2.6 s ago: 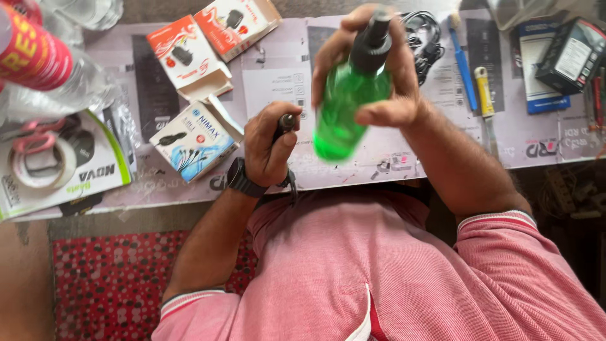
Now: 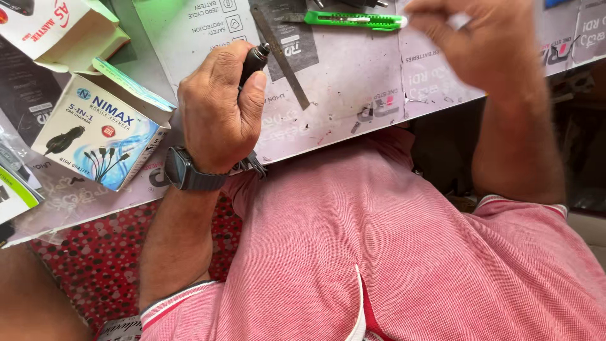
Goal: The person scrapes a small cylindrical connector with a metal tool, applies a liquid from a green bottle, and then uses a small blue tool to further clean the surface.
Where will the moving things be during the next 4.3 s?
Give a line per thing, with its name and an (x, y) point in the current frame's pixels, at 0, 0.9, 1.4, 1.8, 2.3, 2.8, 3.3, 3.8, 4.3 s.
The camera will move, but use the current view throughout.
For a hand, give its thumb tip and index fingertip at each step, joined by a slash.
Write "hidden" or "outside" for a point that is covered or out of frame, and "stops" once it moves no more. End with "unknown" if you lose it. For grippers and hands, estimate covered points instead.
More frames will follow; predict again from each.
black car charger plug with cable: (254, 61) (256, 59) (244, 64) (250, 65) (260, 91) (247, 98) (241, 90) (252, 102) (258, 104)
blue toothbrush: hidden hidden (261, 68) (257, 49) (280, 61) (263, 78) (248, 93) (254, 83) (254, 91)
left hand: (261, 72)/(254, 54) (261, 71)/(257, 49) (260, 72)/(244, 43) (265, 78)/(254, 55) (289, 102)/(276, 89) (276, 92)/(267, 91) (284, 103)/(267, 102) (292, 113)/(251, 104) (290, 101)/(261, 104)
right hand: (403, 30)/(408, 23) outside (320, 61)/(304, 42) (304, 58)/(285, 39) (317, 59)/(299, 54) (313, 63)/(297, 58) (297, 70)/(281, 68) (300, 58)/(282, 53) (290, 64)/(276, 57)

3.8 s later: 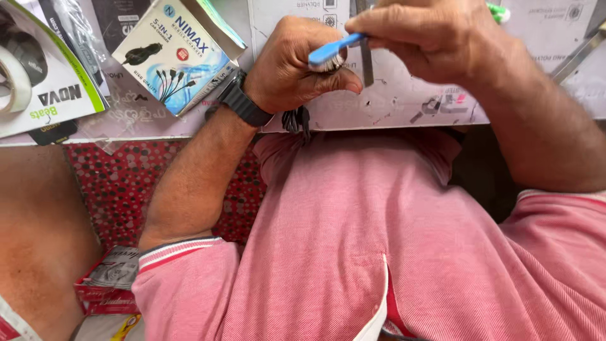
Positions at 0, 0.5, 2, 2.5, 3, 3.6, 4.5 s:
black car charger plug with cable: (324, 68) (329, 71) (327, 74) (329, 68) (319, 47) (327, 60) (334, 63)
blue toothbrush: (358, 38) (359, 46) (358, 44) (369, 45) (363, 35) (352, 63) (364, 33)
left hand: (361, 88)/(322, 70) (362, 75)/(332, 73) (356, 74)/(320, 76) (360, 69)/(327, 71) (353, 66)/(331, 72) (360, 68)/(353, 66) (360, 64)/(329, 68)
right hand: (385, 33)/(369, 23) (374, 37)/(364, 25) (386, 50)/(368, 45) (379, 39)/(369, 20) (381, 25)/(369, 30) (380, 34)/(362, 45) (419, 43)/(405, 33)

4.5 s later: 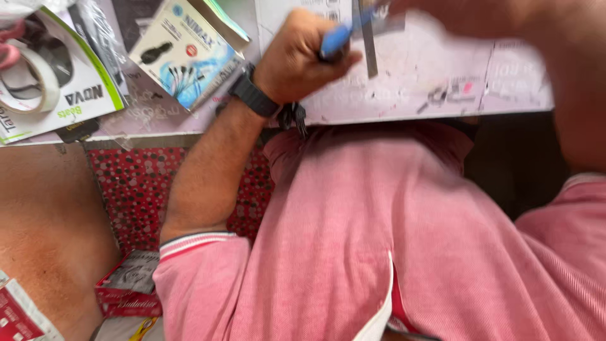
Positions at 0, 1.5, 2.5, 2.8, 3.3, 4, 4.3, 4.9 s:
black car charger plug with cable: (331, 52) (335, 50) (336, 42) (323, 37) (331, 37) (330, 33) (332, 33) (324, 52)
blue toothbrush: (360, 21) (348, 34) (347, 28) (362, 2) (338, 23) (345, 13) (351, 13) (355, 27)
left hand: (357, 52)/(327, 57) (354, 53)/(333, 58) (355, 56)/(323, 57) (353, 52)/(326, 56) (349, 47)/(334, 50) (351, 44)/(336, 48) (356, 41)/(329, 43) (351, 47)/(323, 55)
right hand: (416, 28)/(400, 18) (382, 38)/(353, 30) (374, 25)/(365, 5) (372, 5)/outside (360, 23)/(354, 9) (366, 11)/(355, 0) (368, 7)/outside (376, 26)/(374, 10)

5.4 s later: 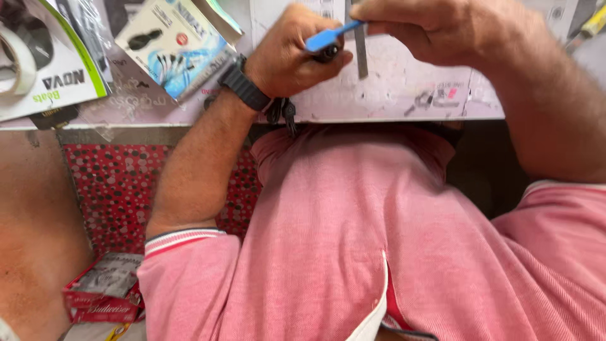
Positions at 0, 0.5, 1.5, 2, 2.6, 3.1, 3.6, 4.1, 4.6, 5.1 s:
black car charger plug with cable: (327, 52) (319, 51) (321, 58) (322, 45) (323, 35) (328, 42) (318, 40) stops
blue toothbrush: (350, 26) (363, 39) (351, 34) (351, 24) (349, 9) (352, 20) (355, 17) (349, 11) (343, 36) (346, 41)
left hand: (348, 58)/(318, 60) (349, 61)/(331, 65) (346, 63)/(317, 63) (349, 49)/(323, 54) (350, 46)/(331, 46) (349, 53)/(328, 56) (348, 47)/(319, 49) (344, 48)/(317, 51) (343, 46)/(331, 50) (346, 50)/(324, 55)
right hand: (380, 32)/(372, 18) (388, 31)/(380, 30) (372, 35)/(365, 22) (379, 25)/(375, 3) (370, 21)/(363, 0) (365, 28)/(355, 11) (364, 12)/outside (363, 18)/(361, 2) (354, 37)/(356, 17) (374, 25)/(362, 20)

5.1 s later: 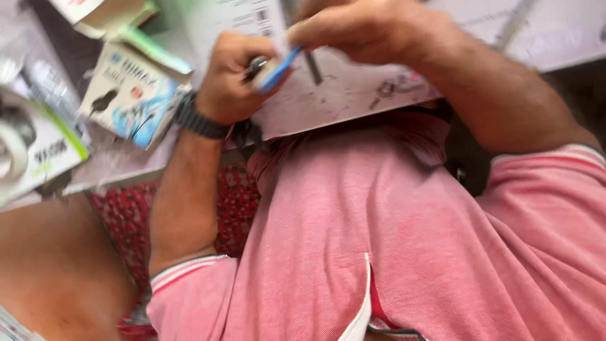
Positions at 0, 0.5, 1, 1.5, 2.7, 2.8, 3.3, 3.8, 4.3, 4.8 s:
black car charger plug with cable: (257, 66) (248, 58) (265, 71) (265, 69) (246, 58) (252, 55) (221, 31) (248, 36) (257, 35) (259, 23)
blue toothbrush: (292, 56) (294, 43) (294, 25) (293, 35) outside stops
green utility knife: outside outside outside outside outside outside (302, 60) (304, 7) (318, 32) (316, 43)
left hand: (292, 67)/(272, 77) (283, 62)/(261, 77) (290, 66)/(266, 78) (292, 63)/(265, 74) (274, 60)/(260, 67) (274, 61)/(263, 64) (246, 42)/(252, 37) (272, 38)/(250, 28) (277, 40)/(264, 23) (270, 27)/(274, 22)
right hand: (313, 35)/(296, 37) (312, 34)/(309, 30) (317, 30)/(302, 21) (320, 32)/(308, 23) outside/(375, 0) outside/(372, 1) (314, 67)/(309, 30) (309, 16)/(312, 2) (324, 48)/(307, 10) (320, 57)/(309, 21)

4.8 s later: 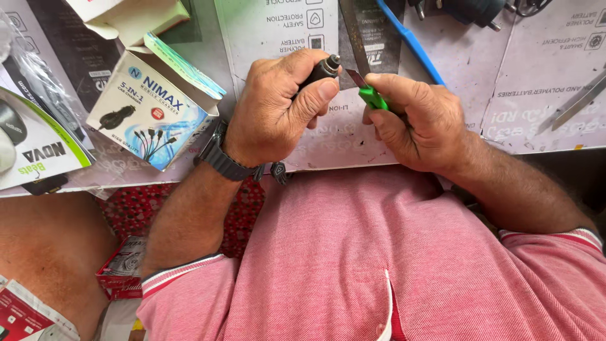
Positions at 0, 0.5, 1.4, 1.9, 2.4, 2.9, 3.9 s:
black car charger plug with cable: (321, 73) (325, 77) (324, 80) (325, 79) (329, 101) (336, 106) (337, 107)
green utility knife: (373, 98) (369, 102) (368, 98) (391, 101) (394, 72) (425, 96) (427, 93)
left hand: (335, 85)/(337, 71) (340, 86)/(339, 77) (343, 93)/(337, 78) (333, 94)/(327, 71) (341, 118)/(328, 89) (331, 124)/(327, 100) (330, 124)/(321, 108)
right hand: (373, 110)/(374, 77) (369, 110)/(366, 77) (370, 109)/(365, 77) (401, 102)/(401, 80) (394, 80)/(396, 75) (367, 102)/(378, 100) (367, 105)/(376, 106)

